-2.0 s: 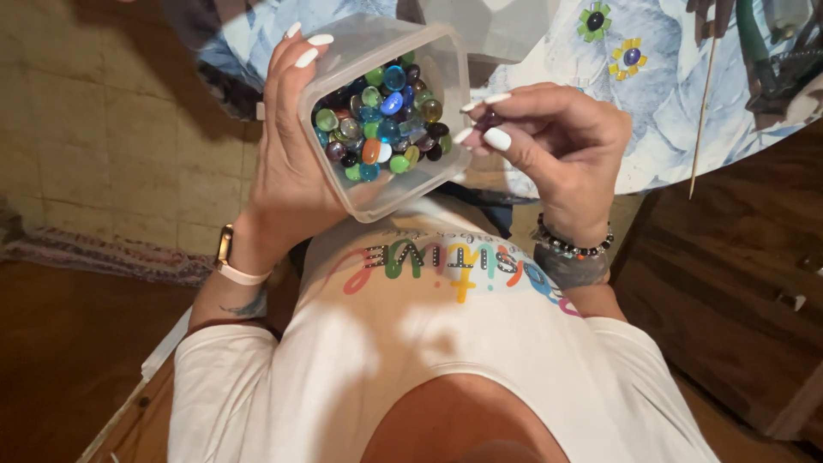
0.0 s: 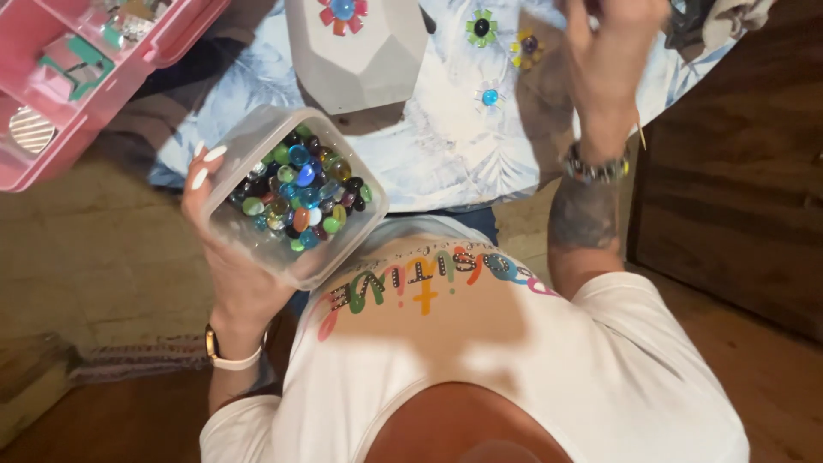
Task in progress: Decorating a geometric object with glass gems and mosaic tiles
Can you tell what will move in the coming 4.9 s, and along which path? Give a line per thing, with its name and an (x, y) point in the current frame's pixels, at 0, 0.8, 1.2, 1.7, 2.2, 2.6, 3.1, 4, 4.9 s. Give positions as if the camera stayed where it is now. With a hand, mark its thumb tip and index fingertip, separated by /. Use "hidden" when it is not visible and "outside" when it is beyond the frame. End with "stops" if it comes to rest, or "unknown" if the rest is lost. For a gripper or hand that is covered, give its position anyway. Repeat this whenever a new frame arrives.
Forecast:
clear plastic container of glass gems: (293, 195) (302, 193) (296, 187) (283, 172) stops
left hand: (338, 237)/(202, 167) (334, 236)/(217, 168) (331, 229)/(211, 161) (326, 209)/(218, 147) (330, 207)/(220, 142) (326, 205)/(223, 145) (328, 207)/(219, 141) (328, 209)/(226, 144) (327, 212)/(226, 145)
right hand: outside/(572, 6) (579, 56)/(569, 46) (568, 34)/(553, 41) (556, 37)/(541, 32) (535, 64)/(522, 56) (531, 70)/(516, 59) (526, 66)/(514, 55) (541, 60)/(530, 52) (539, 65)/(529, 61)

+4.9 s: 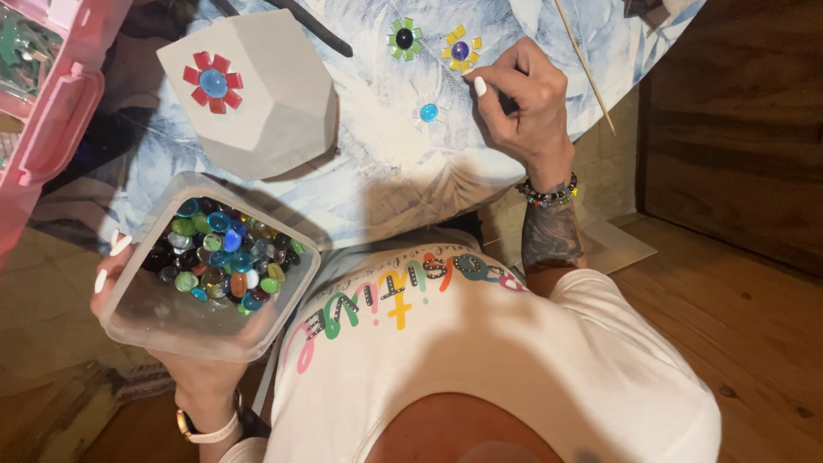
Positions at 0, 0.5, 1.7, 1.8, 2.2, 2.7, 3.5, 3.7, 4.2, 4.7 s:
right hand: (477, 80)/(469, 74) (499, 63)/(485, 60) (496, 50)/(484, 40) (495, 48)/(484, 40) (483, 33)/(469, 13) (481, 37)/(469, 20) (479, 41)/(467, 22) (480, 40)/(467, 25) (484, 42)/(471, 24) (462, 64)/(443, 52)

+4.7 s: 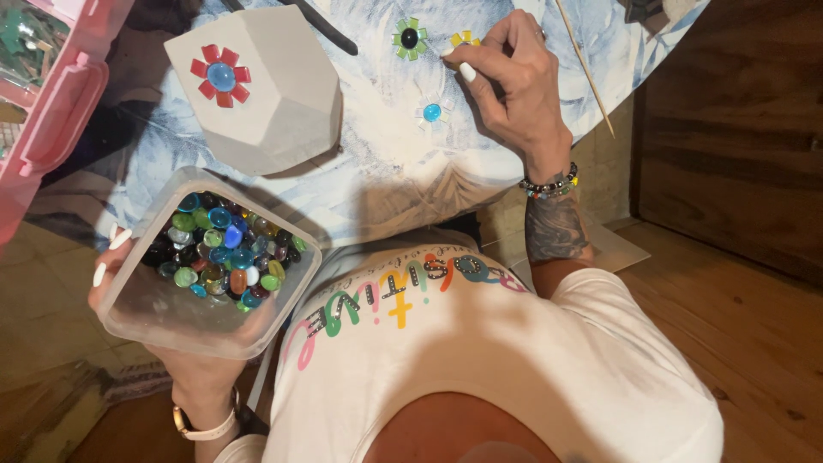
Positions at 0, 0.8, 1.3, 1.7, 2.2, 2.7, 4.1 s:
right hand: (467, 64)/(448, 52) (535, 38)/(513, 31) (464, 85)/(444, 79) (462, 94)/(447, 91) (460, 98)/(441, 90) (462, 97)/(446, 89) (468, 98)/(452, 97)

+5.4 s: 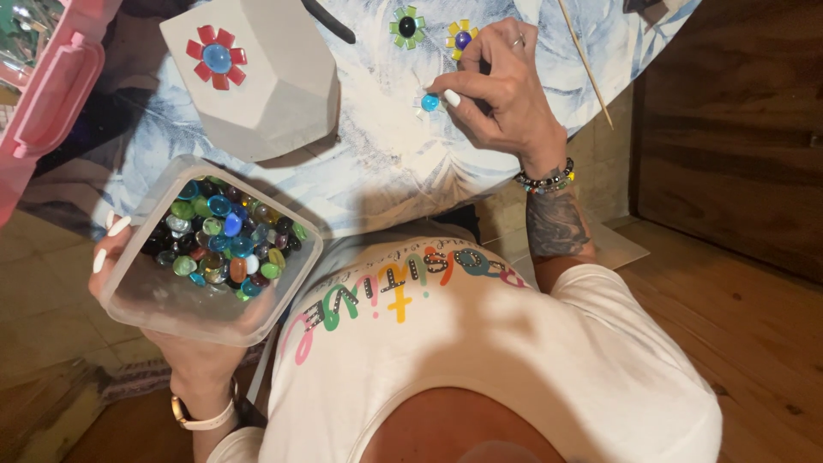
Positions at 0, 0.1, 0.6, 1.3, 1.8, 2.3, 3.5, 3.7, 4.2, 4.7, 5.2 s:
clear plastic container of glass gems: (212, 251) (212, 250) (214, 248) (214, 245) (214, 247) (212, 248) (214, 254) (215, 255) (212, 257) (215, 260) (225, 273)
left hand: (268, 271)/(128, 247) (268, 273)/(128, 248) (269, 271)/(126, 247) (268, 267)/(131, 244) (267, 270)/(133, 247) (268, 267)/(129, 248) (270, 274)/(127, 257) (267, 279)/(130, 256) (274, 275)/(136, 257) (276, 282)/(138, 266) (280, 293)/(126, 269)
right hand: (449, 93)/(426, 85) (451, 91)/(427, 84) (470, 87)/(443, 81) (448, 136)/(419, 122) (442, 129)/(411, 117) (440, 124)/(411, 111) (487, 53)/(463, 30) (489, 56)/(463, 32) (478, 104)/(454, 77) (497, 102)/(498, 76) (559, 89)/(538, 95)

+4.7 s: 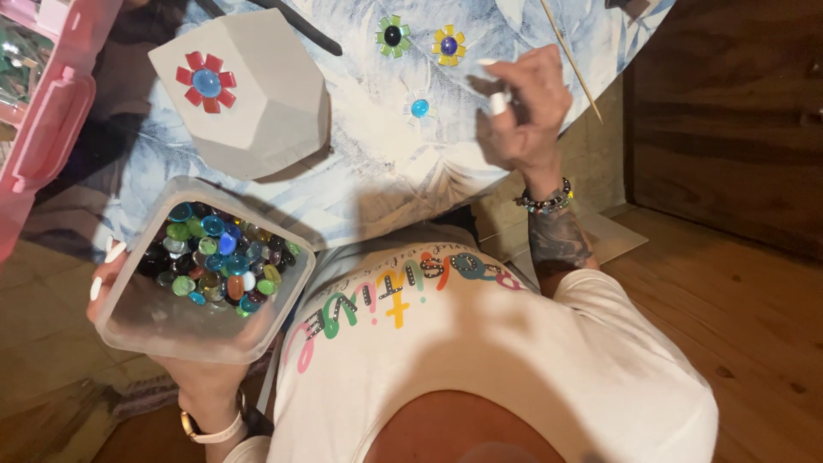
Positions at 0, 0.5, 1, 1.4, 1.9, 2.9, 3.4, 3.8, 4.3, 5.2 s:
clear plastic container of glass gems: (207, 269) (218, 281) (223, 276) (227, 274) (221, 275) (219, 275) (217, 276) (218, 276) (212, 285) (204, 290)
left hand: (271, 287)/(129, 279) (276, 298)/(117, 282) (277, 297)/(124, 280) (286, 292)/(124, 272) (275, 288)/(112, 294) (265, 293)/(113, 284) (262, 296)/(103, 290) (264, 299)/(111, 280) (247, 299)/(117, 288) (232, 310)/(110, 286)
right hand: (485, 95)/(484, 69) (545, 78)/(525, 86) (544, 75)/(522, 91) (535, 72)/(521, 91) (538, 68)/(521, 87) (521, 66)/(507, 87) stops

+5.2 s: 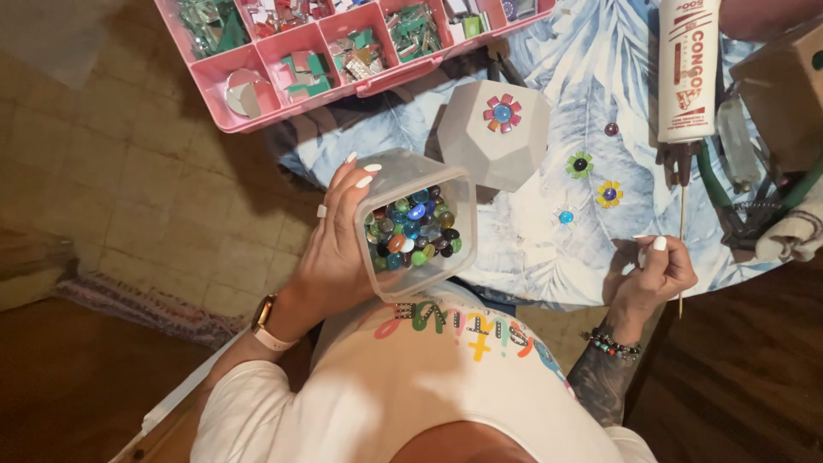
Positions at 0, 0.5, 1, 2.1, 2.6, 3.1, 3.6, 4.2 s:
clear plastic container of glass gems: (411, 226) (412, 229) (416, 228) (393, 217) (413, 247) (406, 246) (413, 246) (415, 239)
left hand: (411, 252)/(367, 182) (419, 265)/(367, 183) (422, 268)/(369, 183) (411, 259)/(358, 183) (435, 300)/(396, 203) (424, 303)/(380, 201) (439, 284)/(413, 194) (452, 279)/(445, 193)
right hand: (661, 240)/(636, 246) (659, 240)/(636, 246) (656, 238)/(635, 244) (683, 239)/(662, 239) (696, 240)/(695, 227) (503, 233)/(540, 174) (637, 205)/(578, 157) (596, 196)/(565, 154)

